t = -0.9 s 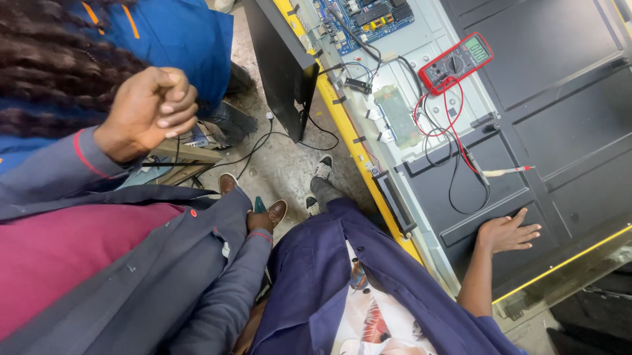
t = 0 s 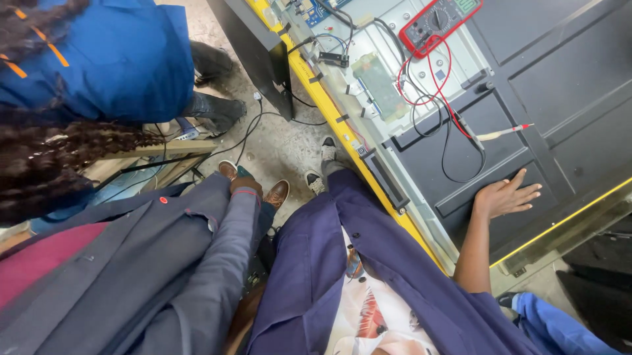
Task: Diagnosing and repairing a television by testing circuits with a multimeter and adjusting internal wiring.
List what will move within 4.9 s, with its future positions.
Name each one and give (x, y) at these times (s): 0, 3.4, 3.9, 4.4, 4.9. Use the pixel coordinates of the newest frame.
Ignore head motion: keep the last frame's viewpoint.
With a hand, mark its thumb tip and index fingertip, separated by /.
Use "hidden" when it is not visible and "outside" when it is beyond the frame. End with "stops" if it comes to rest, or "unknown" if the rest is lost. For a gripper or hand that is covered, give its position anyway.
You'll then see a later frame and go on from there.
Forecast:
left hand: (278, 200)/(273, 195) (293, 200)/(292, 191) (374, 179)/(354, 160) (394, 162)/(371, 155) (390, 161)/(351, 150)
right hand: (509, 185)/(526, 170) (525, 170)/(535, 169) (513, 181)/(532, 166) (509, 179)/(533, 166) (508, 176)/(532, 164)

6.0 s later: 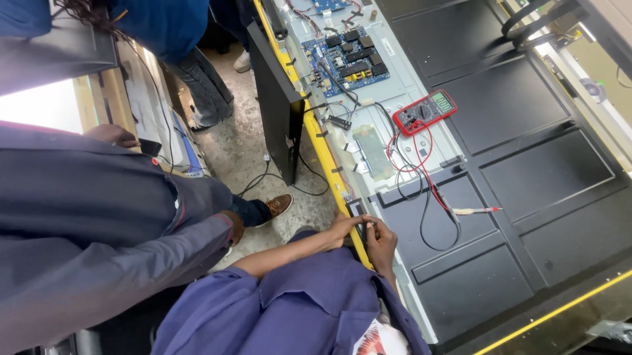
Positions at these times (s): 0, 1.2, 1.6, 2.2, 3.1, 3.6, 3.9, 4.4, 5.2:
small black screwdriver: (376, 231) (375, 231) (391, 242) (385, 228) (378, 233) stops
left hand: (366, 215)/(350, 212) (352, 222)/(352, 221) (346, 237)/(344, 232) (356, 230)/(358, 231) (359, 228)/(358, 235) stops
right hand: (372, 224)/(364, 217) (370, 225)/(364, 219) (384, 234)/(379, 227) (377, 222)/(371, 214) (372, 228)/(369, 218) (373, 225)/(367, 216) (371, 225)/(366, 217) stops

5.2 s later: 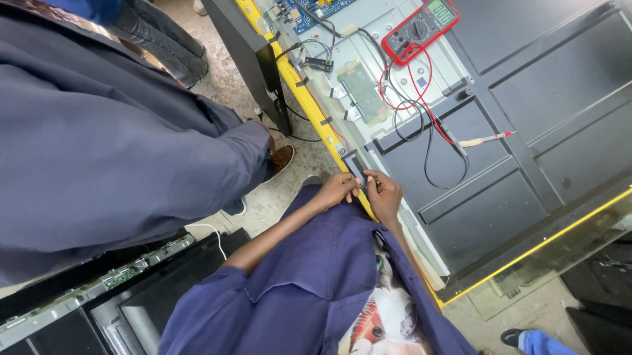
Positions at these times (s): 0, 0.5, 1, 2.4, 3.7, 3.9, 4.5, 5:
left hand: (357, 181)/(360, 187) (357, 178)/(359, 186) (356, 178)/(360, 186) (340, 151)/(335, 150) (336, 151)/(335, 152) (333, 146)/(333, 144) (339, 127)/(338, 133) (340, 129)/(341, 131)

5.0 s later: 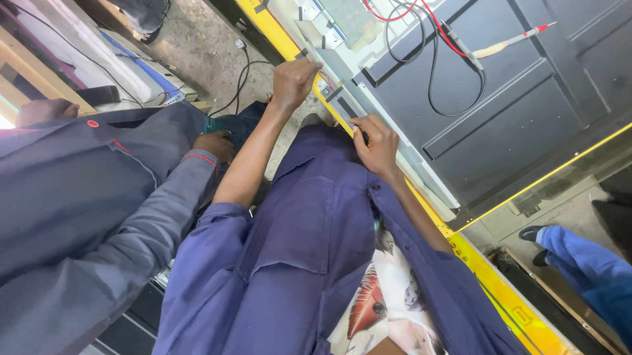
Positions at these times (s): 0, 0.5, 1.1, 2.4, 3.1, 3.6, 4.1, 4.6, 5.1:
small black screwdriver: (364, 136) (385, 126) hidden hidden hidden hidden hidden hidden hidden
left hand: (318, 63)/(319, 66) (315, 62)/(320, 63) (326, 49)/(330, 53) (322, 48)/(329, 52) (321, 48)/(328, 51) (325, 41)/(332, 46) (321, 49)/(328, 52) (328, 45)/(334, 48) (322, 51)/(327, 54)
right hand: (360, 126)/(349, 120) (375, 114)/(368, 107) (376, 110)/(373, 106) (374, 110)/(371, 106) (371, 113)/(370, 106) (372, 112)/(372, 104) (374, 115)/(375, 106) (387, 136)/(389, 132) (406, 130)/(407, 122)

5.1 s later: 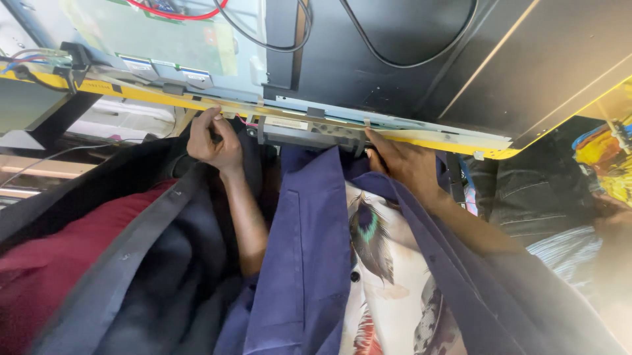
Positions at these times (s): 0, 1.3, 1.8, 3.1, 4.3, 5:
left hand: (213, 114)/(220, 110) (214, 113)/(216, 107) (212, 113)/(217, 107) (214, 115)/(219, 110) (227, 129)/(232, 117) (212, 149)/(215, 145)
right hand: (368, 147)/(365, 129) (419, 140)/(423, 129) (427, 139)/(431, 131) (433, 150)/(435, 154) (433, 144)/(430, 142) (415, 113)/(408, 108)

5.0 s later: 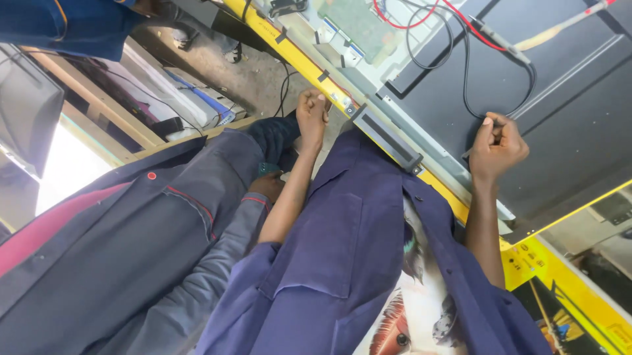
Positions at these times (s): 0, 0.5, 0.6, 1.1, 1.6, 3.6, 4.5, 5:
small black screwdriver: (491, 136) (485, 141) (486, 140) (488, 137) (485, 128) (492, 119) (485, 120) (484, 119)
left hand: (321, 95)/(319, 98) (321, 81)/(323, 90) (322, 82)/(324, 89) (330, 95)/(337, 98) (332, 106)/(339, 99) unknown
right hand: (494, 119)/(488, 117) (487, 125)/(484, 121) (485, 126)/(484, 124) (485, 127)/(486, 125) (480, 120)/(482, 116) (492, 115)/(490, 117) (478, 111)/(481, 112) (478, 110)/(482, 110)

